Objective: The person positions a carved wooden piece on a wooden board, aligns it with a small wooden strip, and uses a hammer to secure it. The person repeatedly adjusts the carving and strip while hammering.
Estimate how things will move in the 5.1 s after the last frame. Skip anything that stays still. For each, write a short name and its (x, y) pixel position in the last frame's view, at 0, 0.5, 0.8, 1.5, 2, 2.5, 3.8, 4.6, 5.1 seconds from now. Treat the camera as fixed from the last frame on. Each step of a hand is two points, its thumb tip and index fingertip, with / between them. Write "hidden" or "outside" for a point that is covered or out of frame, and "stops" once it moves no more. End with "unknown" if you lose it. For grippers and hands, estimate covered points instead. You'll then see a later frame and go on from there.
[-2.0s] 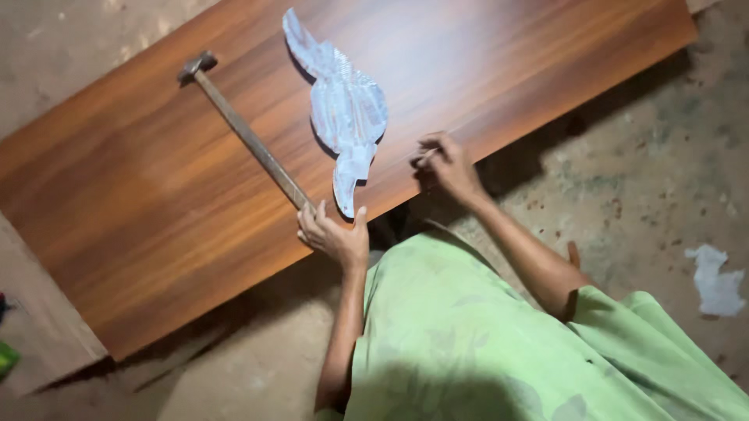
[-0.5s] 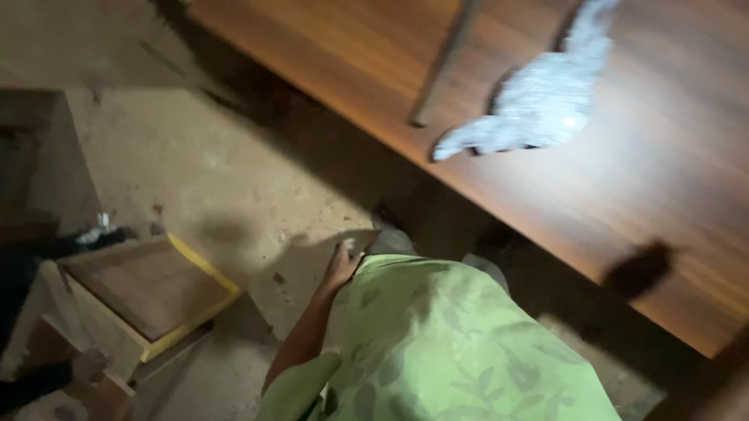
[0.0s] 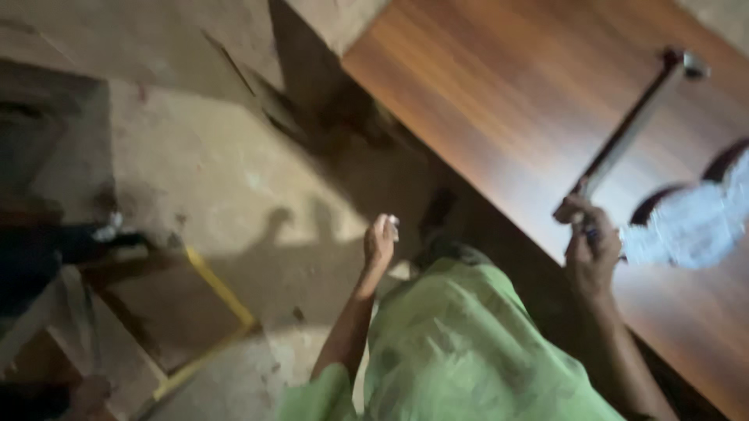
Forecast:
thin wooden strip: hidden (335, 3) (335, 3) (384, 138) (385, 94) (378, 97) (385, 125) stops
blue and white pencil: (590, 229) (470, 166) (525, 188) (413, 126) (414, 93) (403, 83) (456, 138) (431, 152) (430, 153)
left hand: (390, 219)/(394, 226) (343, 95)/(343, 92) outside (373, 127)/(385, 122) (363, 69)/(353, 45) (368, 73)/(362, 54) (370, 80)/(361, 64) (373, 77)/(365, 65) (372, 78)/(364, 70)
right hand: (576, 214)/(572, 202) (463, 163)/(462, 150) (513, 182)/(518, 174) (393, 143)/(401, 125) (401, 113)/(402, 93) (392, 111)/(401, 86) (426, 152)/(447, 121) (428, 148)/(436, 141) (428, 149)/(434, 142)

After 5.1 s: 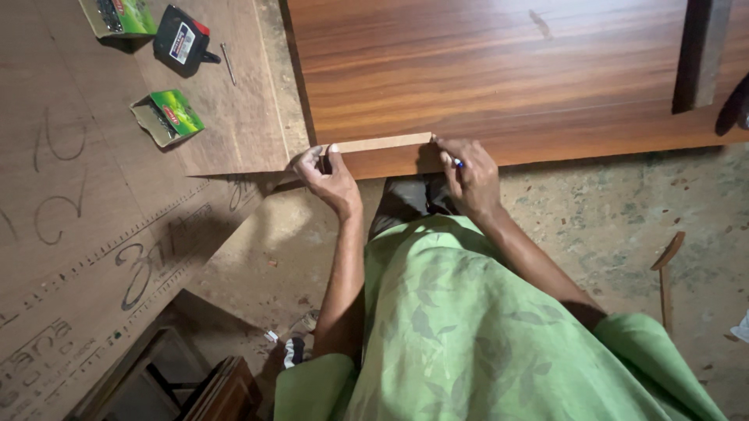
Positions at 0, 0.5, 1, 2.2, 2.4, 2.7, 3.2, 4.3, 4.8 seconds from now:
thin wooden strip: (377, 143) (368, 142) outside outside outside outside outside outside outside
blue and white pencil: (451, 156) (427, 121) outside outside outside outside outside (492, 23) (710, 127)
left hand: (332, 146)/(320, 149) (331, 147)/(321, 151) outside outside outside outside outside (209, 10)/(197, 7) (321, 29)/(306, 12)
right hand: (445, 154)/(443, 144) (433, 160)/(427, 142) outside outside outside outside outside (483, 23)/(481, 11) (721, 110)/(740, 101)

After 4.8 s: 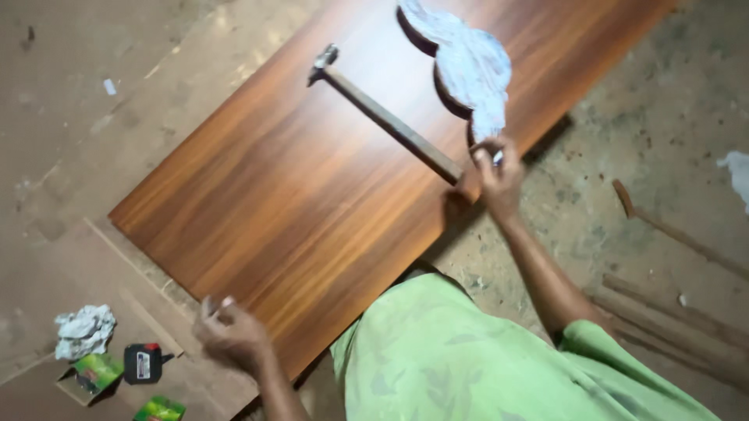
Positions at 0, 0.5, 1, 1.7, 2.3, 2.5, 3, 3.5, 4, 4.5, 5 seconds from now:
carved wooden floral ornament: (472, 68) (507, 46) (470, 18) (314, 301) (237, 277) (271, 214) (401, 120) (408, 101) (308, 214) stops
blue and white pencil: (496, 158) (556, 155) (534, 156) (373, 242) (228, 320) stops
left hand: (230, 299)/(216, 298) (535, 117)/(496, 76) (486, 92)/(458, 41) (388, 368)/(268, 385) (360, 398)/(265, 385) (371, 346)/(288, 324) (426, 255)/(360, 205) (345, 228)/(307, 178) (258, 181)/(226, 151) (261, 176)/(238, 151) (265, 179)/(253, 159)
right hand: (483, 154)/(486, 143) (546, 154)/(557, 140) (524, 155)/(528, 144) (309, 384)/(289, 384) (289, 328)/(269, 303) (370, 270)/(334, 236) (423, 239)/(415, 170) (405, 227)/(420, 173) (353, 260)/(336, 229) (342, 257)/(323, 222) (342, 259)/(329, 224)

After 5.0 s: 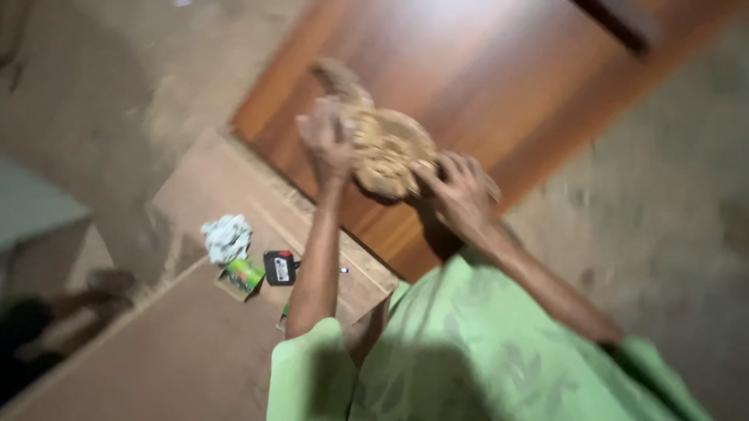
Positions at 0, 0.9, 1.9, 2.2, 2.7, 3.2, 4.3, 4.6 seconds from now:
carved wooden floral ornament: (387, 152) (406, 138) (408, 130) (407, 133) (406, 133) (407, 137) (380, 119) (361, 121)
left hand: (347, 120)/(333, 100) (362, 102)/(348, 79) (369, 94)/(358, 68) (368, 94)/(358, 68) (366, 95)/(357, 69) (371, 98)/(360, 71) (348, 90)/(328, 63) (330, 88)/(304, 62)
right hand: (432, 199)/(416, 164) (451, 176)/(446, 154) (456, 172)/(454, 149) (454, 174)/(451, 151) (454, 174)/(451, 152) (454, 177)/(445, 154) (444, 180)/(455, 141) (466, 195)/(476, 149)

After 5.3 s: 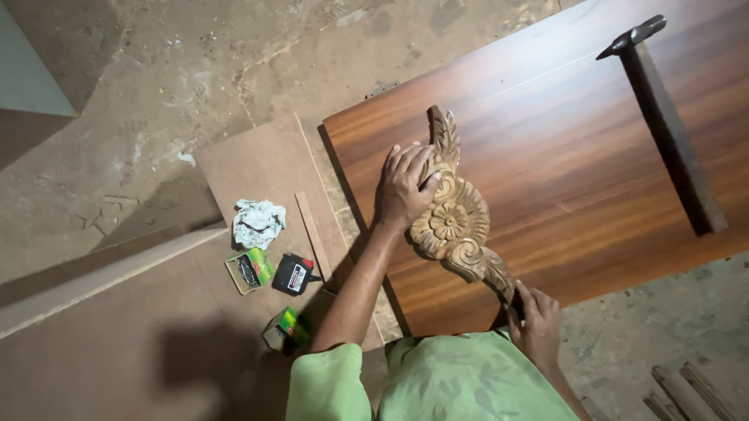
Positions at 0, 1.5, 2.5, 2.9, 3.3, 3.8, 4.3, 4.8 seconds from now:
carved wooden floral ornament: (451, 216) (408, 236) (432, 220) (431, 220) (433, 221) (437, 222) (427, 204) (431, 191)
thin wooden strip: (314, 236) (295, 223) (491, 319) (494, 318) (494, 322) (497, 324) (541, 286) (452, 67)
left hand: (436, 174)/(429, 147) (300, 269)/(286, 250) (413, 231)/(384, 210) (415, 234)/(385, 212) (416, 233)/(387, 212) (418, 234)/(390, 213) (407, 225)/(377, 205) (412, 205)/(372, 192)
right hand: (509, 308)/(520, 283) (505, 322)/(505, 299) (518, 345)/(514, 330) (518, 341)/(514, 325) (520, 341)/(515, 325) (522, 343)/(516, 327) (555, 302)/(549, 288) (456, 25)/(452, 37)

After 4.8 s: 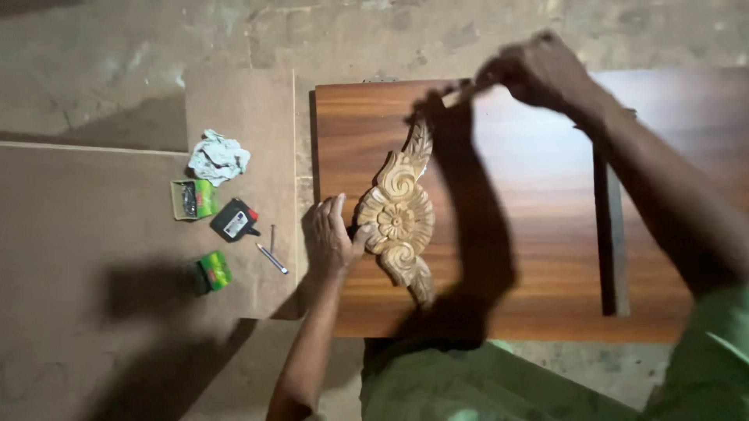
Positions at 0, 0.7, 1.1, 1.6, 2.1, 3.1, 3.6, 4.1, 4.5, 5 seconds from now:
carved wooden floral ornament: (397, 219) (405, 201) (407, 202) (405, 205) (406, 209) (425, 211) (436, 221) stops
thin wooden strip: (468, 90) (426, 62) (428, 54) (425, 60) (425, 59) (514, 270) (454, 352) stops
left hand: (373, 222)/(339, 193) (384, 214)/(346, 188) (384, 217)/(347, 189) (384, 216)/(346, 190) (383, 218)/(345, 191) (400, 216)/(372, 181) (415, 228)/(391, 192) stops
right hand: (492, 68)/(483, 77) (427, 56)/(430, 63) (429, 56)/(431, 64) (428, 62)/(429, 69) (426, 66)/(433, 64) (523, 275)/(521, 264) (456, 365)/(456, 353) (455, 358)/(455, 348) stops

